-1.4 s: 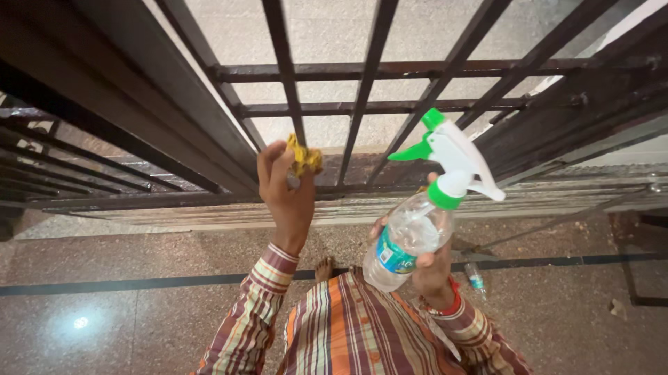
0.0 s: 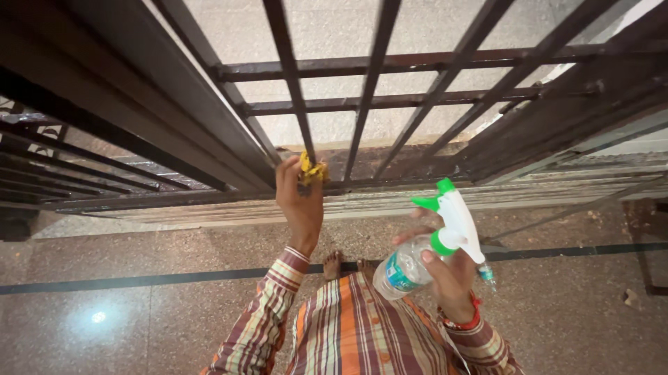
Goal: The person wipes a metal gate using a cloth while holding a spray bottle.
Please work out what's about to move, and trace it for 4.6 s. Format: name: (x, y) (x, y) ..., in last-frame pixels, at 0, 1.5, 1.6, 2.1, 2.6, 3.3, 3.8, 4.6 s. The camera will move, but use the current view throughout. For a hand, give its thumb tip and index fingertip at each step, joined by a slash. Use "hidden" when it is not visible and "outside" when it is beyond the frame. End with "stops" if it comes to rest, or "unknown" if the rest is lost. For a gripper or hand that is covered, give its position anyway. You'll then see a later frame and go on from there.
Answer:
clear spray bottle with white and green trigger: (426, 253) (431, 252) (433, 252) (439, 254) (439, 256) (429, 230) (453, 239) (482, 235)
yellow cloth: (311, 171) (308, 168) (309, 173) (305, 166) (302, 172) (354, 223) (363, 225) (374, 231)
left hand: (322, 169)/(306, 161) (315, 167)/(298, 158) (314, 173)/(302, 161) (308, 162)/(294, 151) (309, 164)/(295, 159) (351, 231)/(345, 216) (364, 234)/(357, 217) (370, 239)/(368, 220)
right hand: (423, 252)/(436, 204) (427, 257)/(437, 183) (428, 256)/(435, 183) (425, 251)/(435, 188) (429, 252)/(428, 213) (420, 220)/(415, 186) (451, 225)/(457, 188) (482, 221)/(498, 178)

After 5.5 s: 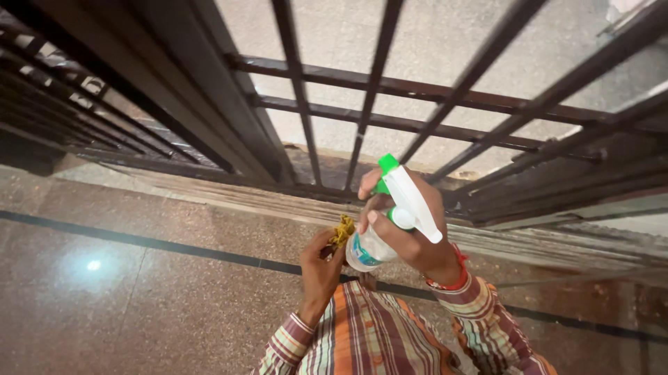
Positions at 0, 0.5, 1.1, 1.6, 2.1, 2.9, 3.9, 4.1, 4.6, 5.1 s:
clear spray bottle with white and green trigger: (387, 227) (347, 219) (333, 212) (323, 221) (374, 223) (440, 246) (290, 223) (287, 219) (330, 195) (343, 158)
yellow cloth: (341, 232) (321, 236) (310, 217) (314, 226) (318, 234) (338, 242) hidden hidden (310, 235) (333, 210)
left hand: (344, 243)/(339, 230) (331, 243)/(325, 232) (319, 239)/(310, 231) (320, 242)/(313, 233) (320, 244)/(313, 229) (339, 246)/(338, 236) (311, 243)/(305, 232) (303, 243)/(300, 232) (311, 234)/(298, 213) (338, 214)/(318, 180)
right hand: (371, 213)/(364, 184) (330, 206)/(319, 165) (318, 189)/(317, 171) (307, 202)/(305, 178) (370, 200)/(382, 164) (452, 225)/(479, 202) (276, 210)/(268, 174) (275, 203)/(271, 162) (323, 168)/(349, 132) (332, 128)/(384, 132)

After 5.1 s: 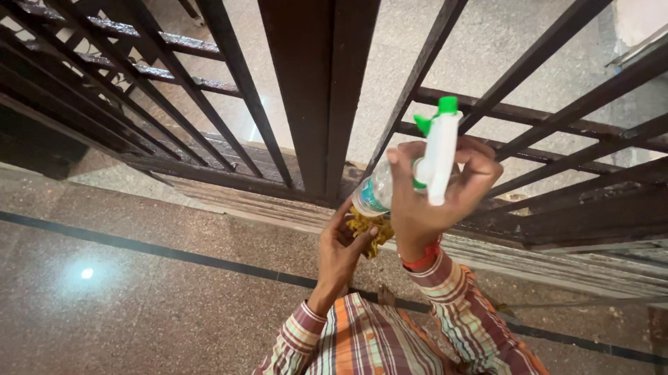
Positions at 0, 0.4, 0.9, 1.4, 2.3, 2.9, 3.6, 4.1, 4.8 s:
clear spray bottle with white and green trigger: (405, 177) (394, 171) (395, 171) (409, 166) (401, 159) (435, 155) (400, 142) (360, 148) (360, 148)
yellow cloth: (369, 227) (361, 225) (367, 227) (377, 223) (394, 196) (417, 181) (420, 196) (517, 156) (453, 164)
left hand: (375, 231)/(354, 195) (370, 228)/(362, 200) (376, 228)/(369, 198) (380, 222)/(385, 216) (384, 187)/(403, 188) (403, 206)/(399, 156) (387, 184)/(363, 147) (390, 249)/(381, 234) (408, 194)/(412, 178)
right hand: (395, 147)/(450, 155) (377, 154)/(425, 156) (397, 153)/(434, 167) (406, 156)/(459, 173) (396, 205)/(389, 175) (441, 191)/(433, 170) (455, 201)/(449, 194) (513, 172)/(555, 164) (448, 161)/(459, 151)

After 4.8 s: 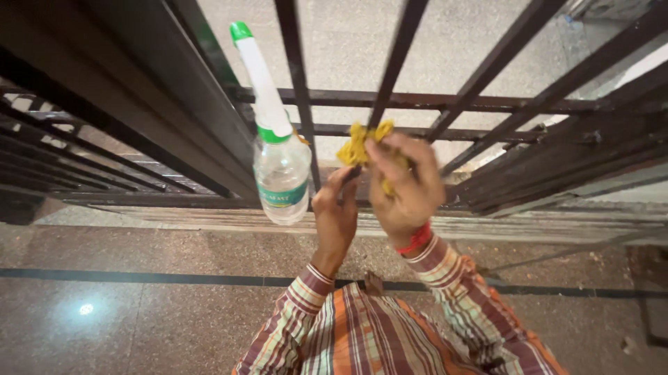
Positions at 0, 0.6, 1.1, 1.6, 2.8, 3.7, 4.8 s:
yellow cloth: (369, 148) (418, 157) (426, 147) (435, 148) (449, 164) (454, 167) (453, 187)
left hand: (352, 181)/(352, 165) (344, 181)/(344, 166) (345, 181)/(347, 168) (338, 181)/(340, 168) stops
right hand: (368, 145)/(368, 135) (424, 161)/(431, 159) (431, 158)/(439, 148) (432, 159)/(441, 156) (448, 173)/(466, 162) (436, 167)/(436, 164) (459, 193)/(480, 180)

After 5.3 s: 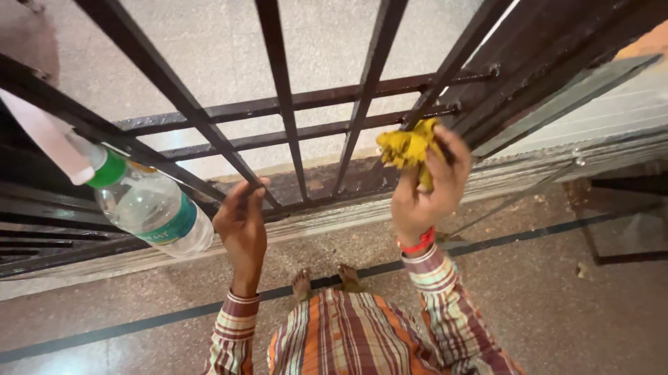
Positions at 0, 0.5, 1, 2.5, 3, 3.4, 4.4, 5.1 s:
yellow cloth: (410, 147) (408, 154) (393, 169) (459, 139) (466, 136) (430, 151) (412, 162) (409, 166)
right hand: (411, 157)/(418, 145) (412, 163)/(412, 161) (386, 171)/(388, 169) (444, 157)/(453, 142) (454, 144)/(473, 143) (417, 159)/(425, 153) (399, 169)/(404, 157) (403, 167)/(408, 164)

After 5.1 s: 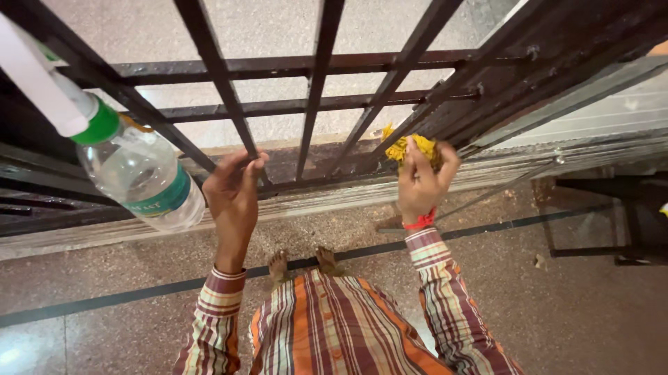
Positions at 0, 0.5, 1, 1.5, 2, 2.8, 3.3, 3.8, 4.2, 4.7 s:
yellow cloth: (411, 149) (403, 164) (411, 140) (410, 145) (410, 133) (422, 128) (443, 131) (402, 135) (392, 139) (406, 113)
right hand: (405, 150)/(410, 147) (416, 145)/(417, 149) (402, 149)/(424, 137) (420, 144)/(428, 135) (441, 126)/(467, 91) (438, 117)/(460, 82) (442, 140)/(465, 129) (416, 125)/(436, 107) (391, 135)/(413, 123) (381, 127)/(392, 115)

